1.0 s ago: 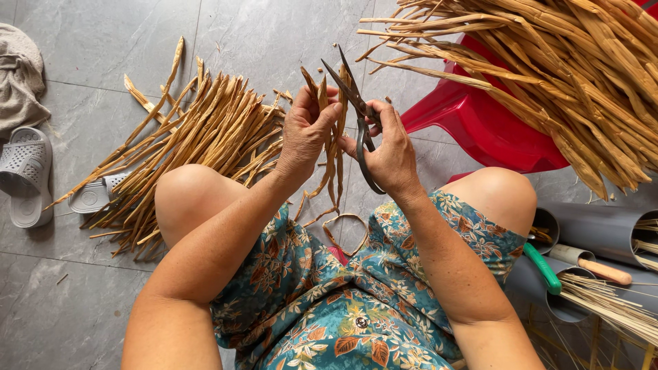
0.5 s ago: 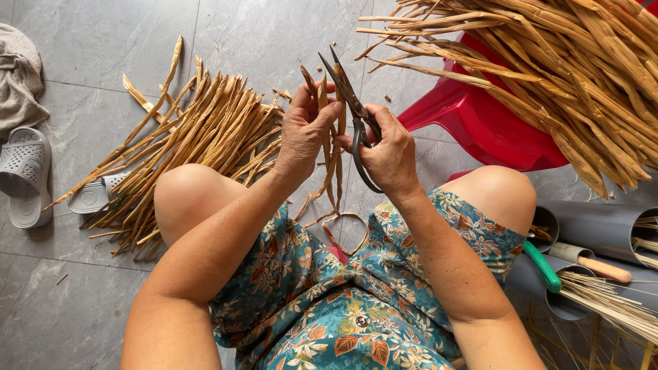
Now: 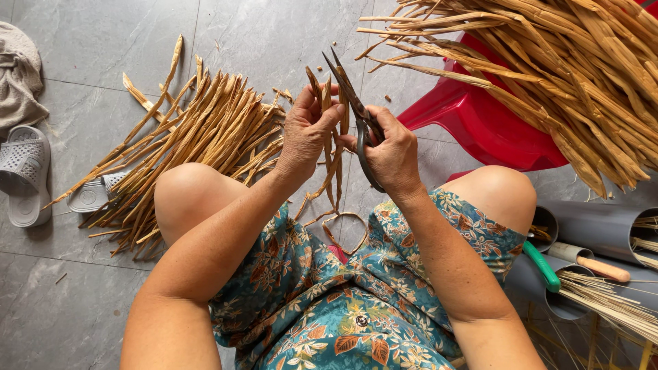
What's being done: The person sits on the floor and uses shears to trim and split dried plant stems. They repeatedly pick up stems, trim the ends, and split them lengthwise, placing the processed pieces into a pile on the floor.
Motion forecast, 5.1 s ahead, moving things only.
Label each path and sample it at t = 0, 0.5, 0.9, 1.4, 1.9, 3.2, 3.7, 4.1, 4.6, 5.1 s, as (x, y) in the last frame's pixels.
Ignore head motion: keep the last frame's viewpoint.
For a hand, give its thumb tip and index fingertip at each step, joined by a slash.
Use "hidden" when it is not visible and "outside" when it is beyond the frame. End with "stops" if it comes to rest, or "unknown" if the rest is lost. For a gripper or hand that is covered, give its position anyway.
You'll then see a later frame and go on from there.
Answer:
black metal shears: (361, 116) (370, 110) (368, 108) (400, 114) (334, 181) (439, 99) (447, 100) (388, 131) (359, 129) (368, 127)
small bunch of dried stems: (331, 134) (331, 134) (352, 133) (339, 125) (252, 94) (298, 100) (271, 80) (241, 55) (263, 59) (253, 52)
left hand: (340, 107)/(337, 93) (338, 105)/(336, 93) (333, 98)/(330, 90) (317, 79)/(334, 89) (215, 28)/(236, 25) (293, 111)/(296, 96) (271, 89)/(276, 84) (245, 63)/(255, 66) (268, 59)/(278, 63) (260, 55)/(272, 61)
right hand: (339, 139)/(360, 113) (345, 133)/(357, 112) (349, 122)/(357, 103) (359, 133)/(372, 114) (318, 196)/(317, 171) (414, 118)/(420, 95) (418, 111)/(428, 102) (370, 166)/(393, 126) (337, 159)/(368, 119) (347, 159)/(379, 119)

